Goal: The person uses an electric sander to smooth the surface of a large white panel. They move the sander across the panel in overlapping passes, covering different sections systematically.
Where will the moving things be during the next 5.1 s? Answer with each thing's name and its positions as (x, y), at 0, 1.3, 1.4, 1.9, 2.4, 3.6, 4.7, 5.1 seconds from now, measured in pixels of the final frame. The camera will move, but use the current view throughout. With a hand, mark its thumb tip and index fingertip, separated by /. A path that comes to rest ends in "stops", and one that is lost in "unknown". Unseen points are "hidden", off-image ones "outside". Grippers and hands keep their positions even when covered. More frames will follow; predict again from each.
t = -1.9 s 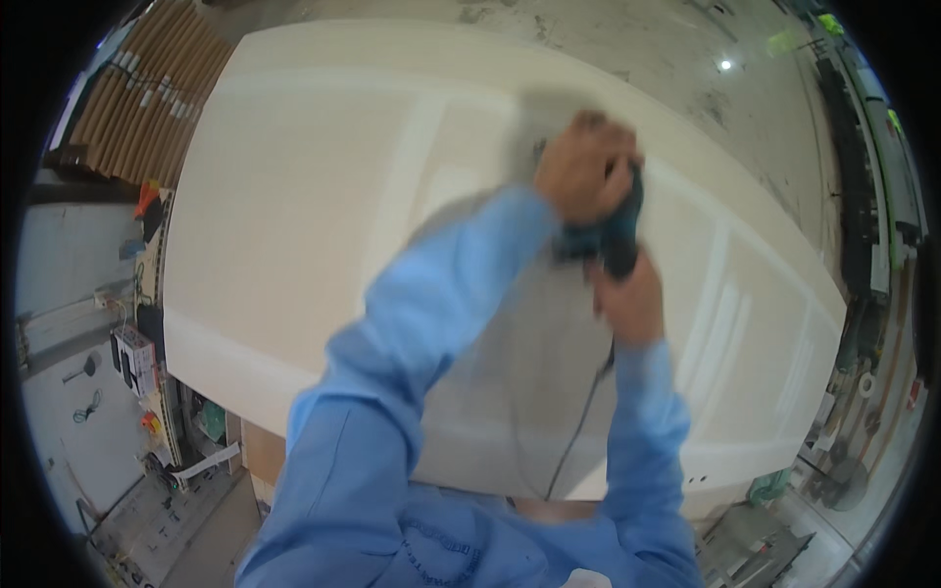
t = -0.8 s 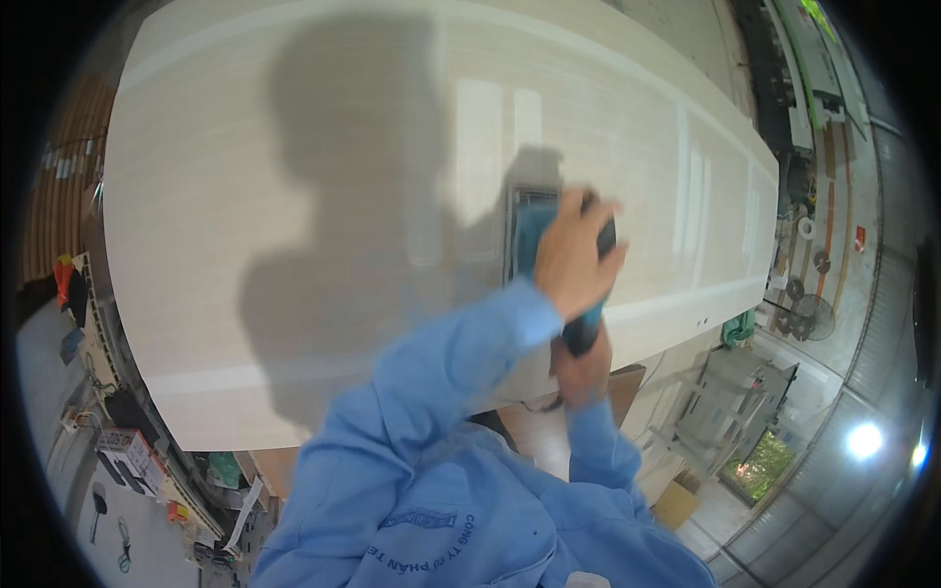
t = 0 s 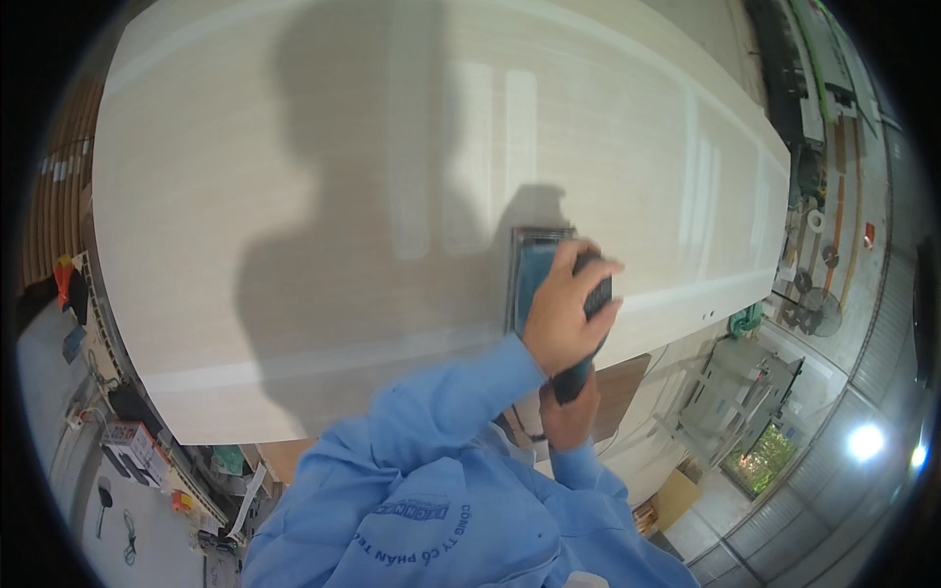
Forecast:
teal electric sander: (559, 301) (556, 323) (561, 288) (569, 253) (552, 154) (508, 142) (506, 263) (522, 142)
dark sander power cord: (526, 438) (533, 437) (534, 430) (536, 397) (538, 365) hidden (488, 433) (506, 383)
left hand: (616, 303)/(621, 267) (599, 317)/(603, 287) (606, 277)/(609, 242) (610, 220)/(606, 188) (592, 97)/(564, 58) (527, 71)/(509, 42) (542, 221)/(528, 180) (556, 76)/(532, 48)
right hand: (546, 373)/(569, 356) (541, 384)/(563, 366) (546, 360)/(567, 343) (552, 318)/(569, 302) (527, 232)/(554, 204) (471, 236)/(504, 211) (491, 337)/(517, 313) (504, 220)/(539, 197)

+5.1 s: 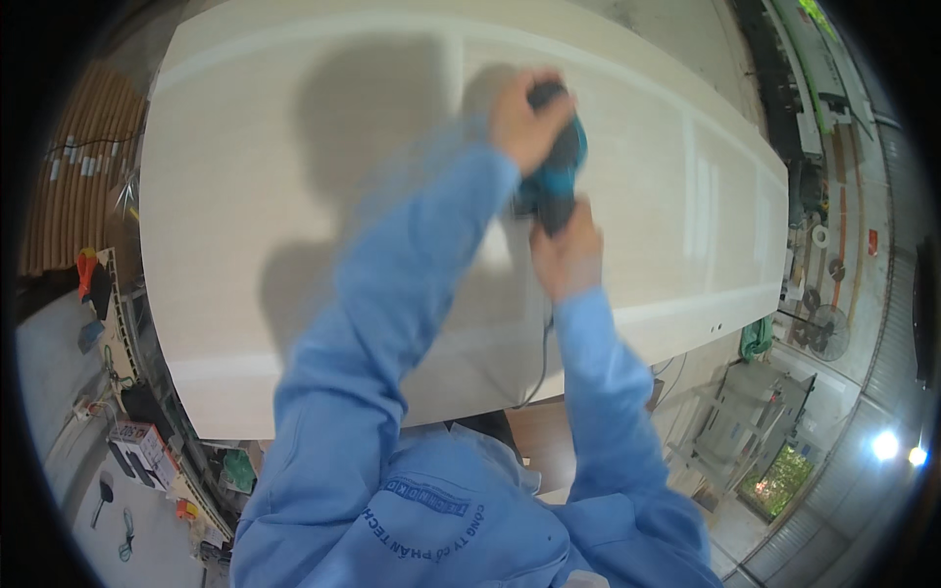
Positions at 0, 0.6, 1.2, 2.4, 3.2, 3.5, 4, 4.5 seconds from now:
teal electric sander: (551, 157) (553, 187) (538, 196) (510, 150) (502, 221) (501, 32) (509, 61) (346, 311)
dark sander power cord: (543, 367) (537, 370) (533, 377) (488, 366) (497, 392) (517, 286) (521, 296) (428, 447)
left hand: (577, 103)/(557, 81) (589, 134)/(567, 110) (572, 143)/(555, 120) (534, 85)/(519, 65) (534, 169)/(525, 142) outside (534, 3)/outside (303, 283)/(290, 265)
right hand: (538, 224)/(565, 205) (541, 249)/(559, 236) (527, 263)/(548, 251) (493, 211)/(516, 203) (492, 285)/(516, 265) (492, 84)/(516, 83) (496, 115)/(511, 115) (406, 361)/(412, 323)

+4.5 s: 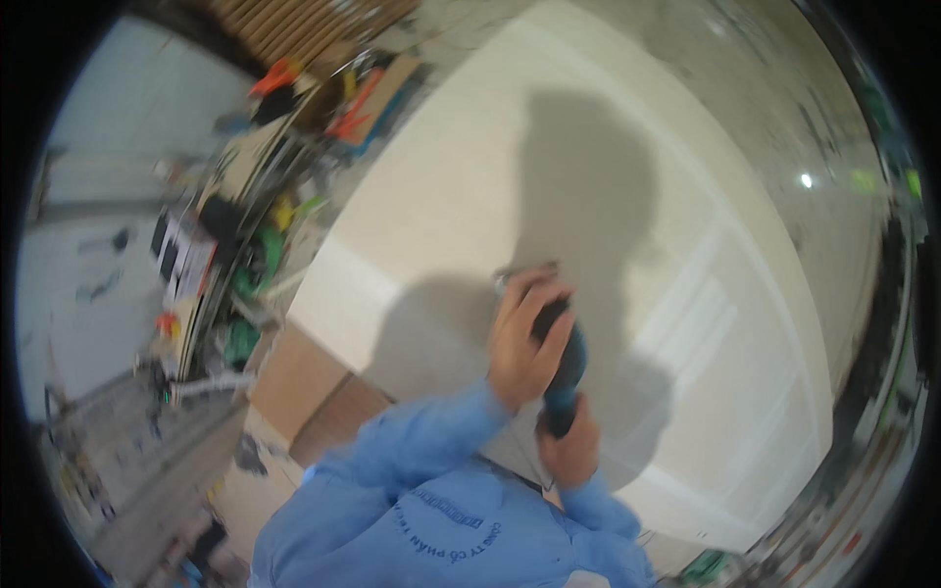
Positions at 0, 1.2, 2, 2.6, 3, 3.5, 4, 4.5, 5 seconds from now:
teal electric sander: (553, 347) (493, 138) (485, 229) (506, 157) (517, 258) (542, 229) (583, 121) (612, 157) (565, 237)
dark sander power cord: (532, 482) (483, 416) (363, 358) (270, 223) (351, 131) (299, 24) outside outside (466, 100)
left hand: (564, 310)/(566, 291) (472, 490)/(505, 475) (344, 356)/(340, 357) (252, 176)/(242, 182) (350, 50)/(352, 53) outside unknown
right hand: (545, 410)/(569, 387) (508, 172)/(528, 176) (472, 270)/(490, 278) (483, 191)/(503, 213) (482, 283)/(494, 298) (501, 249)/(511, 270) (548, 132)/(556, 159) (569, 139)/(558, 158) (542, 206)/(520, 221)

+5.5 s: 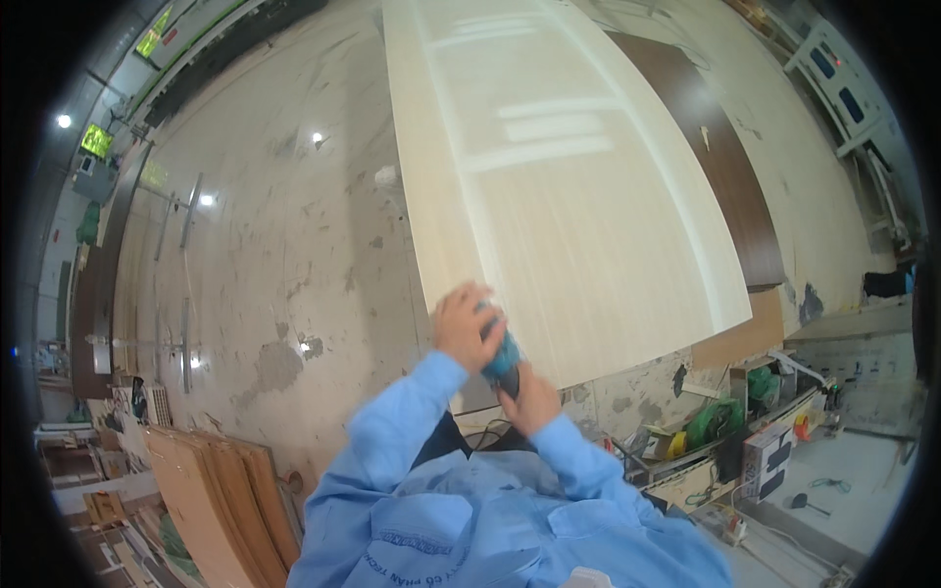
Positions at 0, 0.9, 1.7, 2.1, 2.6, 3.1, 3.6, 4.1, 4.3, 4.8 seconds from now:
teal electric sander: (494, 347) (468, 247) (513, 387) (475, 238) (442, 140) (502, 352) (506, 325) (467, 148) (497, 198) (538, 388)
dark sander power cord: (485, 432) (500, 349) (517, 351) (526, 352) (488, 382) (479, 390) (467, 398) (506, 292) (503, 337) hidden
left hand: (502, 325)/(500, 310) (472, 206)/(479, 215) (519, 349)/(521, 351) (474, 193)/(478, 204) (442, 97)/(448, 111) (521, 301)/(518, 311) (522, 270)/(517, 278) (469, 110)/(472, 115) (506, 151)/(510, 158) (549, 364)/(549, 365)
right hand: (500, 389)/(519, 365) (454, 318)/(472, 302) (505, 448)/(521, 436) (480, 297)/(482, 288) (446, 173)/(456, 168) (495, 414)/(521, 391) (518, 383)/(535, 365) (480, 183)/(496, 175) (502, 237)/(519, 228) (535, 443)/(548, 438)

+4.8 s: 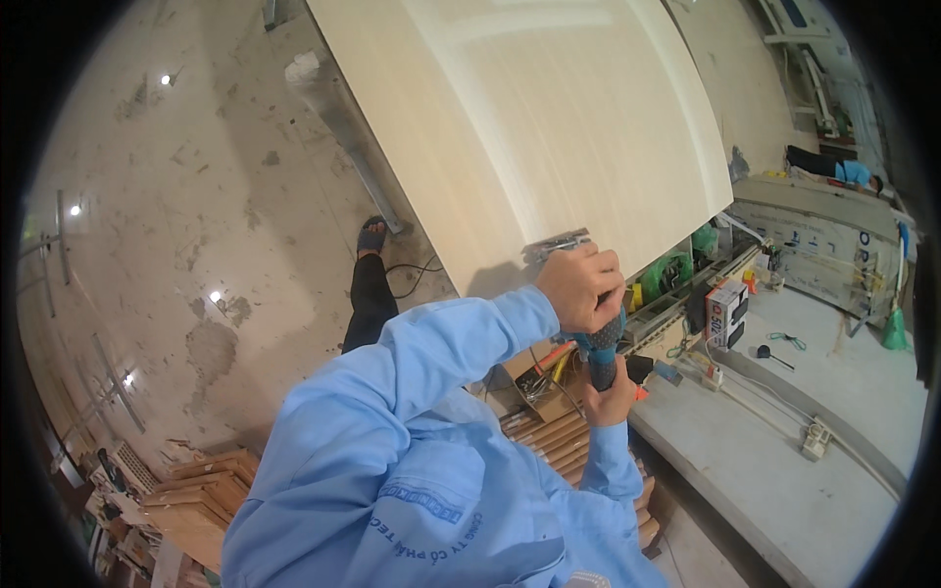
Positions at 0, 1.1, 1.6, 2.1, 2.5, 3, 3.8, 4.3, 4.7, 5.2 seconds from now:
teal electric sander: (588, 309) (504, 73) (504, 304) (480, 157) (448, 153) (542, 342) (537, 371) (529, 380) (549, 282) (382, 24)
dark sander power cord: hidden (558, 276) hidden hidden hidden hidden (458, 435) (466, 435) (443, 400) (407, 340)
left hand: (615, 289)/(611, 288) (518, 12)/(511, 21) (530, 280)/(523, 281) (505, 106)/(499, 108) (477, 90)/(473, 99) (580, 323)/(575, 320) (579, 358)/(577, 354) (575, 361)/(573, 363) (597, 247)/(589, 249) outside
right hand: (588, 363)/(601, 355) (519, 126)/(539, 118) (518, 370)/(537, 355) (491, 224)/(510, 218) (435, 212)/(460, 202) (521, 393)/(541, 379) (507, 415)/(529, 403) (504, 422)/(523, 409) (522, 340)/(546, 333) (384, 72)/(420, 67)

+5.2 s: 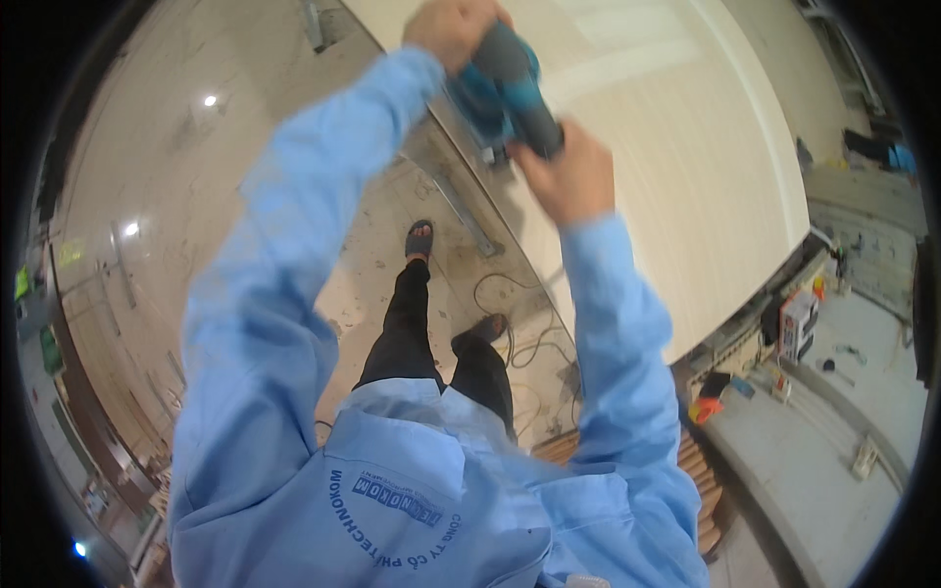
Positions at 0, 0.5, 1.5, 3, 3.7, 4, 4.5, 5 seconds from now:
teal electric sander: (497, 88) (552, 268) (482, 7) outside (527, 20) (526, 9) outside outside
dark sander power cord: (551, 416) (522, 363) (499, 171) hidden (465, 123) (471, 117) outside outside
left hand: (496, 14)/(502, 31) (574, 221)/(567, 222) outside outside outside outside outside unknown
right hand: (513, 152)/(546, 142) (556, 327)/(578, 318) (495, 31)/(524, 38) (387, 31)/(403, 19) (558, 70)/(573, 58) (559, 64)/(572, 48) outside outside

